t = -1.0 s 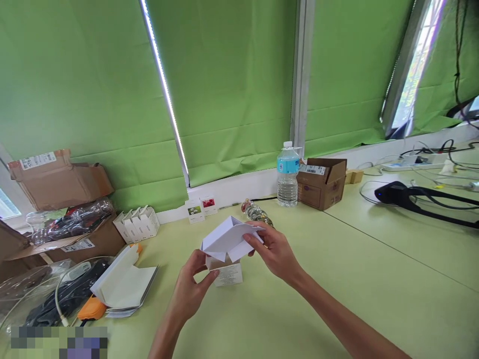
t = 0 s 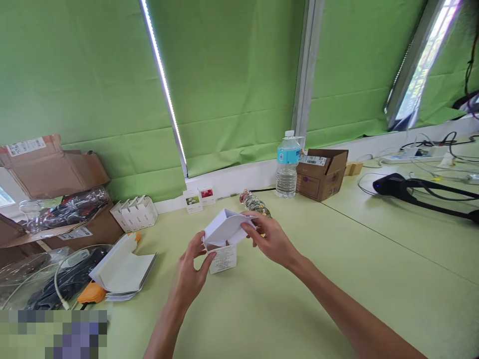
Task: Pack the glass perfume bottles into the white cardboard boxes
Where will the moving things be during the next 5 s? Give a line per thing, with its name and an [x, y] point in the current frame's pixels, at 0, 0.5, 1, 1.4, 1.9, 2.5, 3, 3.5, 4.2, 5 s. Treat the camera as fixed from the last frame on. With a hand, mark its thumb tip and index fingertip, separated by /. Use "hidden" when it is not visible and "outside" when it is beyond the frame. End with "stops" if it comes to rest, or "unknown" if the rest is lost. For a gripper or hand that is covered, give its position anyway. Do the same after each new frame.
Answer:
white perfume carton with yellow picture: [222, 258] [225, 258] [225, 258] [224, 257] [223, 255] [214, 244] [198, 237] stops
white folded cardboard insert: [227, 228] [225, 229] [223, 230] [221, 232] [219, 237] [211, 232] hidden hidden hidden hidden
glass perfume bottle: [263, 212] [263, 212] [263, 212] [263, 212] [263, 212] [263, 212] [267, 221] [266, 223] [245, 247] [236, 254]
left hand: [213, 254]/[205, 234] [214, 254]/[209, 237] [214, 255]/[205, 230] [214, 254]/[203, 229] [213, 254]/[202, 228] [212, 260]/[212, 250] [199, 250]/[190, 237] [194, 247]/[194, 242] [226, 265]/[226, 255] [229, 262]/[226, 255]
right hand: [246, 226]/[239, 220] [244, 227]/[242, 205] [241, 237]/[234, 209] [236, 243]/[230, 212] [231, 248]/[221, 235] [273, 206]/[266, 200] [271, 225]/[266, 214] [270, 229]/[269, 222] [253, 251]/[247, 243] [268, 242]/[266, 242]

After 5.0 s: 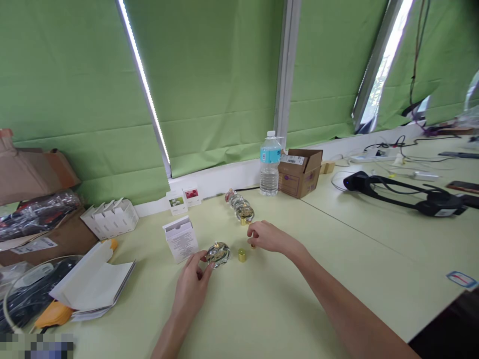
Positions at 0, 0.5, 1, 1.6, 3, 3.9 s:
gold perfume cap: [242, 255] [242, 255] [216, 243] [216, 243] [225, 235] [213, 237]
right hand: [252, 240]/[250, 240] [237, 239]/[233, 241] [218, 245]/[210, 244] [216, 247]/[210, 248] [221, 236]/[217, 230] [217, 243]/[213, 235]

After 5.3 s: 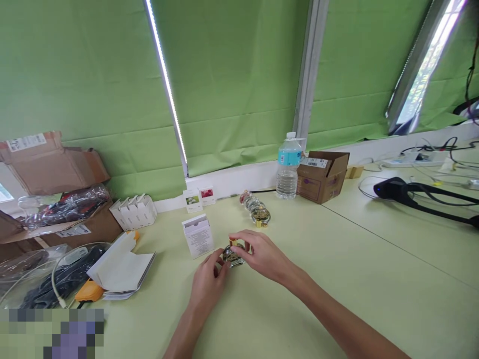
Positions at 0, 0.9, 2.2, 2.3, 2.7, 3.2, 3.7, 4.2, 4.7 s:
white perfume carton with yellow picture: [198, 236] [200, 237] [220, 246] [220, 246] [222, 245] [223, 247] [224, 248] [224, 246] [230, 253]
glass perfume bottle: [233, 256] [234, 256] [224, 241] [224, 242] [223, 246] [225, 251] [225, 251] [224, 246] [228, 247]
gold perfume cap: [234, 242] [233, 242] [244, 237] [243, 237] [237, 242] [237, 250] [236, 250] [235, 245] [238, 238]
left hand: [227, 263]/[229, 254] [193, 243]/[191, 232] [212, 257]/[219, 252] [213, 257]/[217, 249] [215, 257]/[215, 242] [214, 260]/[220, 244] [215, 261]/[220, 245] [214, 260]/[220, 244] [220, 261]/[225, 243]
right hand: [235, 247]/[230, 239] [236, 257]/[240, 254] [236, 247]/[232, 232] [236, 248]/[232, 233] [233, 253]/[228, 237] [234, 255]/[224, 245] [233, 257]/[225, 245] [234, 253]/[228, 240] [238, 248]/[232, 233]

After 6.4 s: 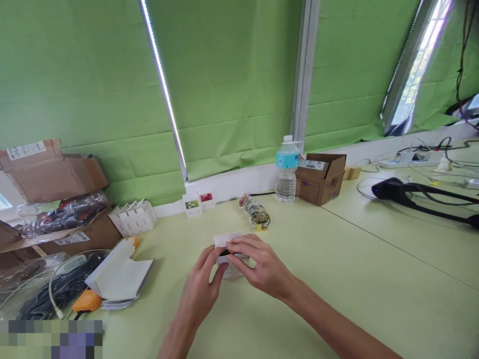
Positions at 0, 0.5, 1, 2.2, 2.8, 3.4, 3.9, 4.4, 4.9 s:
left hand: [223, 265]/[228, 248] [223, 265]/[228, 248] [222, 266]/[225, 248] [210, 251]/[211, 247] [216, 262]/[219, 253] [216, 264]/[219, 255] [214, 255]/[213, 245] [214, 251]/[214, 249] [216, 256]/[218, 249]
right hand: [233, 259]/[225, 250] [233, 258]/[224, 248] [233, 260]/[223, 248] [238, 251]/[227, 243] [239, 249]/[231, 241] [237, 248]/[227, 236] [238, 248]/[227, 237] [236, 249]/[226, 242] [237, 247]/[227, 241]

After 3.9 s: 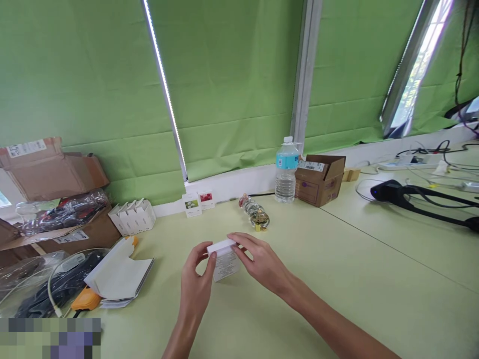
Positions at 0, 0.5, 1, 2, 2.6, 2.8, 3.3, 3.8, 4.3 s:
white perfume carton with yellow picture: [225, 260] [224, 260] [224, 259] [225, 260] [223, 256] [220, 256] [219, 261] [220, 234] [214, 210]
left hand: [214, 254]/[213, 245] [213, 251]/[214, 248] [215, 256]/[218, 248] [215, 260]/[219, 249] [217, 259]/[215, 248] [210, 253]/[205, 240] [220, 262]/[212, 247] [211, 256]/[214, 261] [211, 257]/[215, 263]
right hand: [238, 247]/[227, 236] [236, 249]/[226, 241] [237, 247]/[227, 241] [237, 247]/[228, 243] [237, 251]/[232, 239] [228, 274]/[221, 249] [226, 269]/[227, 259] [226, 238]/[229, 228] [218, 213]/[222, 206]

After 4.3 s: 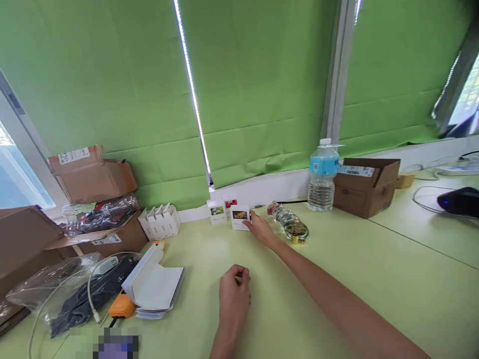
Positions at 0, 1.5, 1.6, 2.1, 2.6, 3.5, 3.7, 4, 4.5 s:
white perfume carton with yellow picture: [240, 217] [232, 209] stops
white perfume carton with open flap: [174, 219] [174, 219] [174, 219] [174, 219] [173, 218] [198, 227] [229, 243] [249, 271] [254, 265]
left hand: [246, 271]/[250, 279] [233, 265]/[237, 269] [229, 264]/[232, 266] [199, 243]/[197, 240] [175, 228]/[173, 224] [196, 225]/[196, 226] [215, 242]/[216, 239] [232, 269]/[235, 266] [220, 266]/[222, 262]
right hand: [245, 222]/[248, 214] [251, 275]/[252, 287] [251, 275]/[250, 286] [251, 276]/[252, 287] [251, 275]/[254, 289] [252, 275]/[252, 285] [255, 273]/[250, 261] [261, 287]/[253, 254] [271, 282]/[262, 267]

